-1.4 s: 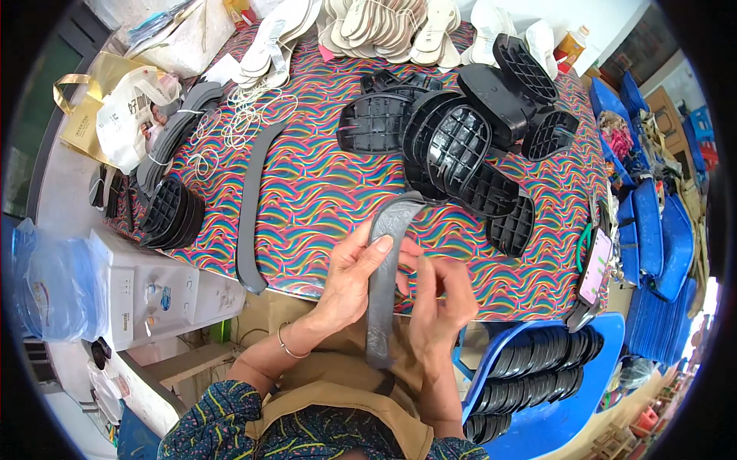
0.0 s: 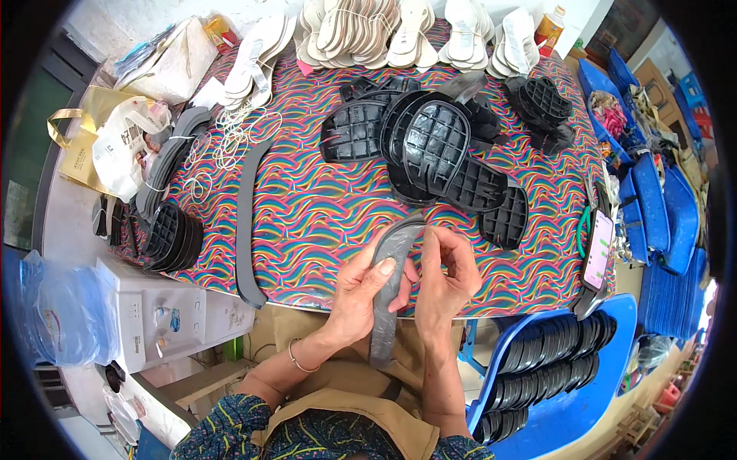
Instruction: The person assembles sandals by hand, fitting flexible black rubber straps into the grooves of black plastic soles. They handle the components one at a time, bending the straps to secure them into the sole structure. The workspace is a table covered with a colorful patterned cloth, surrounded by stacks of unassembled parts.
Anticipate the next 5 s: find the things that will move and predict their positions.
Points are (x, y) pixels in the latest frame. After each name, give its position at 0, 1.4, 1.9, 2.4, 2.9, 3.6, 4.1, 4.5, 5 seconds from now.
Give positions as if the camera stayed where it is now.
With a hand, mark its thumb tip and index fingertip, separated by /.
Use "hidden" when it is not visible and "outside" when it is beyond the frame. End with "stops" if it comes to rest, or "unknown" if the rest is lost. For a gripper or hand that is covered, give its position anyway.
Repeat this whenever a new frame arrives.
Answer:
curved gray rubber strip: (383, 290) (378, 298) (344, 264) (168, 249) (347, 268) (365, 289) (511, 370) (425, 321) (476, 284)
curved gray rubber strip: (386, 287) (379, 294) (345, 256) (173, 246) (359, 258) (309, 258) (225, 236) (231, 218) (231, 218)
clear plastic backing film: (387, 283) (381, 291) (367, 303) hidden hidden hidden hidden hidden hidden
left hand: (389, 258)/(398, 224) (389, 252)/(399, 231) (315, 190)/(347, 197) (118, 188)/(138, 165) (359, 272)/(369, 231) (286, 208)/(310, 209) (230, 153)/(222, 140) (406, 307)/(423, 273) (370, 259)/(369, 254)
right hand: (430, 236)/(430, 232) (406, 254)/(412, 253) (409, 337)/(413, 338) (466, 413)/(478, 414) (367, 271)/(372, 269) (407, 285)/(412, 264) (570, 357)/(568, 327) (438, 309)/(415, 300) (525, 318)/(518, 301)

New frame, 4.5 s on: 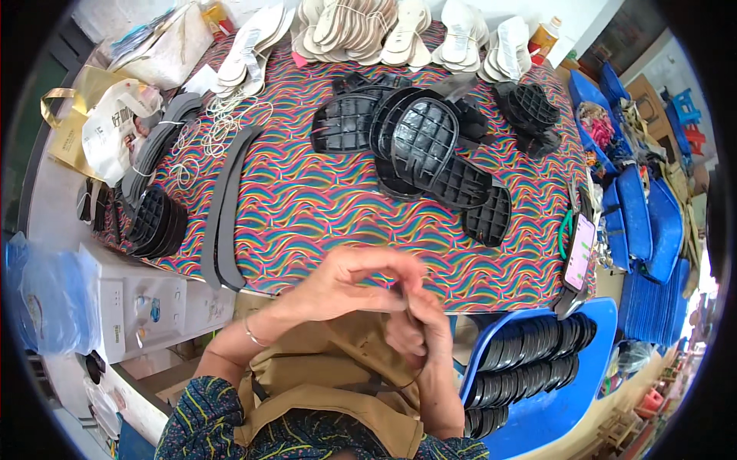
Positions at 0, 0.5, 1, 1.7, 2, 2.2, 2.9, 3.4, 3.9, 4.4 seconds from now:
black plastic heel sole piece: (487, 217) (487, 217) (487, 217) (487, 217) (504, 204) (503, 201) (538, 223) (511, 273) (473, 321) (421, 300)
curved gray rubber strip: (409, 313) (460, 279) (515, 316) (499, 285) (501, 270) (506, 267) (562, 265) (540, 288) (513, 335) (560, 320)
left hand: (391, 297)/(408, 265) (356, 250)/(355, 245) (397, 228)/(421, 185) (408, 209)/(425, 165) (463, 225)/(484, 206) (459, 213)/(476, 196) (457, 216)/(472, 195) (460, 214)/(472, 195) (470, 267)/(487, 230) (416, 295)/(430, 266)
right hand: (421, 301)/(399, 292) (508, 313)/(501, 297) (543, 287)/(535, 275) (534, 237)/(530, 228) (538, 221)/(535, 211) (540, 221)/(538, 213) (574, 232)/(573, 226) (535, 297)/(537, 290) (516, 323)/(513, 321) (597, 298)/(592, 287)

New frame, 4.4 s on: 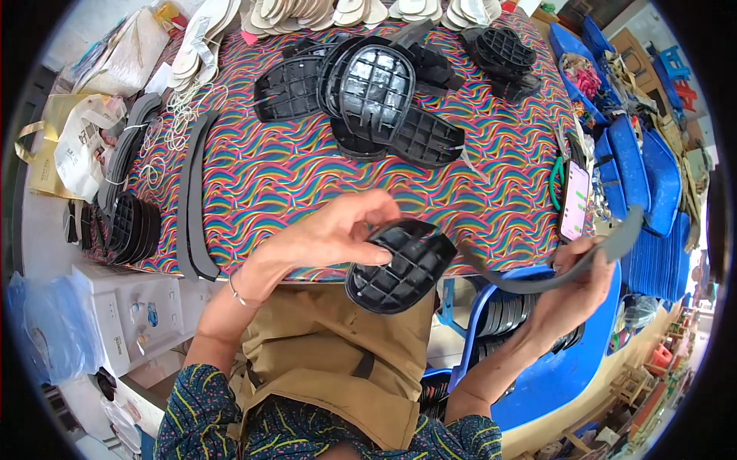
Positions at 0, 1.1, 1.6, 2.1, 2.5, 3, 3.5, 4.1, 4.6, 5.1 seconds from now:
black plastic heel sole piece: (400, 267) (346, 250) (345, 247) (323, 259) (327, 255) (331, 254) (330, 253) (313, 236) (300, 236) (287, 258)
curved gray rubber strip: (558, 279) (501, 269) (533, 271) (401, 249) (402, 245) (404, 251) (401, 253) (404, 266) (401, 252) (339, 255)
left hand: (389, 263)/(402, 229) (347, 241)/(345, 203) (350, 237)/(354, 208) (355, 249)/(359, 224) (367, 245)/(374, 227) (369, 244)/(377, 228) (368, 235)/(373, 223) (360, 214)/(363, 206) (351, 226)/(344, 196) (342, 267)/(310, 247)
right hand: (599, 253)/(592, 240) (505, 292)/(523, 276) (516, 275)/(522, 272) (408, 243)/(400, 249) (403, 242)/(396, 231) (404, 247)/(401, 227) (407, 253)/(399, 234) (400, 277)/(393, 278) (405, 258)/(408, 237) (377, 269)/(362, 247)

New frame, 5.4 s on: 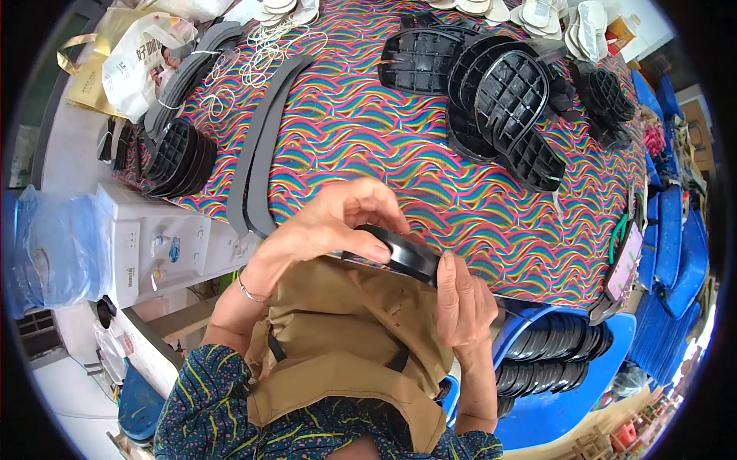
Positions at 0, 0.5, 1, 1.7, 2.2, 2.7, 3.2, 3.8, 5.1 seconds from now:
black plastic heel sole piece: (394, 254) (412, 251) (412, 262) (410, 256) (424, 248) (429, 255) (398, 305) (408, 270) (500, 256)
curved gray rubber strip: (417, 264) (425, 248) (429, 295) (434, 282) (436, 268) (435, 261) (453, 286) (435, 213) (521, 217)
left hand: (382, 262)/(395, 218) (426, 277)/(442, 226) (412, 299)/(422, 250) (406, 295)/(413, 248) (421, 275)/(438, 223) (402, 256)/(459, 245) (403, 292)/(423, 261) (420, 246)/(411, 192) (499, 237)/(516, 201)
right hand: (452, 275)/(449, 254) (441, 285)/(453, 251) (450, 300)/(441, 303) (447, 286)/(452, 282) (448, 268)/(445, 268) (453, 257)/(451, 260) (510, 305)/(513, 290) (455, 299)/(463, 288) (515, 284)/(489, 256)

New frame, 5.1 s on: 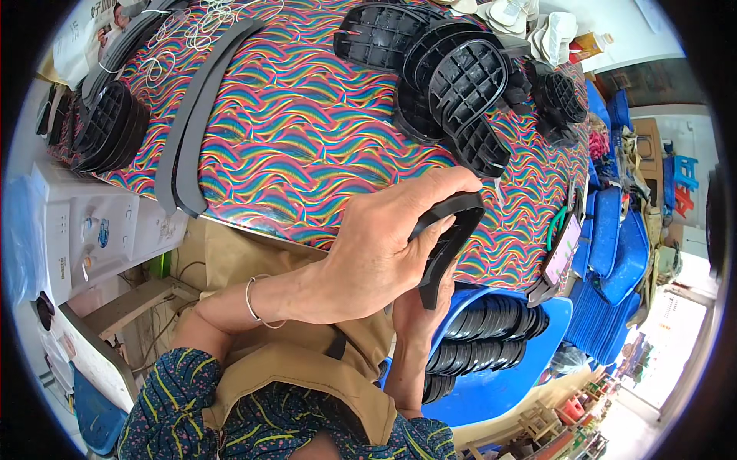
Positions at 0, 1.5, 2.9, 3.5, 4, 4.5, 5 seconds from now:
black plastic heel sole piece: (443, 238) (322, 196) (362, 248) (380, 255) (388, 242) (410, 236) (436, 243)
curved gray rubber strip: (466, 200) (327, 174) (382, 190) (404, 200) (411, 183) (431, 181) (449, 208)
left hand: (446, 219)/(467, 183) (349, 200)/(377, 167) (374, 224)/(393, 189) (401, 235)/(421, 200) (408, 218)/(427, 187) (420, 212)/(438, 183) (436, 226)/(455, 192)
right hand: (456, 267)/(428, 237) (270, 254)/(337, 233) (467, 276)/(464, 274) (421, 275)/(442, 239) (406, 268)/(406, 260) (406, 273)/(413, 248) (411, 281)/(421, 251)

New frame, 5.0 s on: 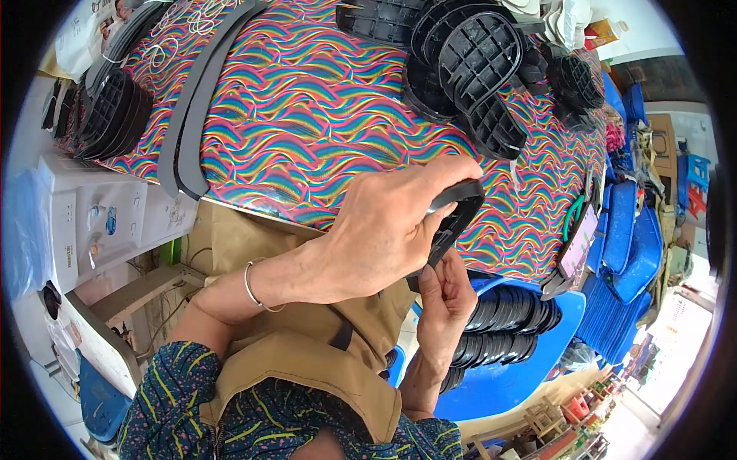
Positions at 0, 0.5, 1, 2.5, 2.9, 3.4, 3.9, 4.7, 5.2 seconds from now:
black plastic heel sole piece: (449, 228) (437, 230) (410, 223) (478, 240) (462, 232) (448, 240) (402, 242) (405, 241) (421, 211)
curved gray rubber strip: (463, 190) (451, 203) (421, 176) (501, 189) (489, 183) (470, 192) (434, 203) (428, 197) (436, 203)
left hand: (448, 207)/(469, 171) (443, 218)/(463, 182) (430, 207)/(433, 162) (422, 193)/(446, 185) (422, 222)/(429, 195) (443, 212)/(443, 179) (407, 234)/(436, 197) (417, 234)/(446, 165) (415, 216)/(423, 188)
right hand: (421, 268)/(432, 236) (450, 263)/(425, 238) (439, 242)/(423, 229) (533, 241)/(501, 235) (517, 240)/(486, 240) (499, 239)/(473, 230) (474, 229)/(455, 207) (455, 226)/(450, 205) (452, 223)/(476, 190)

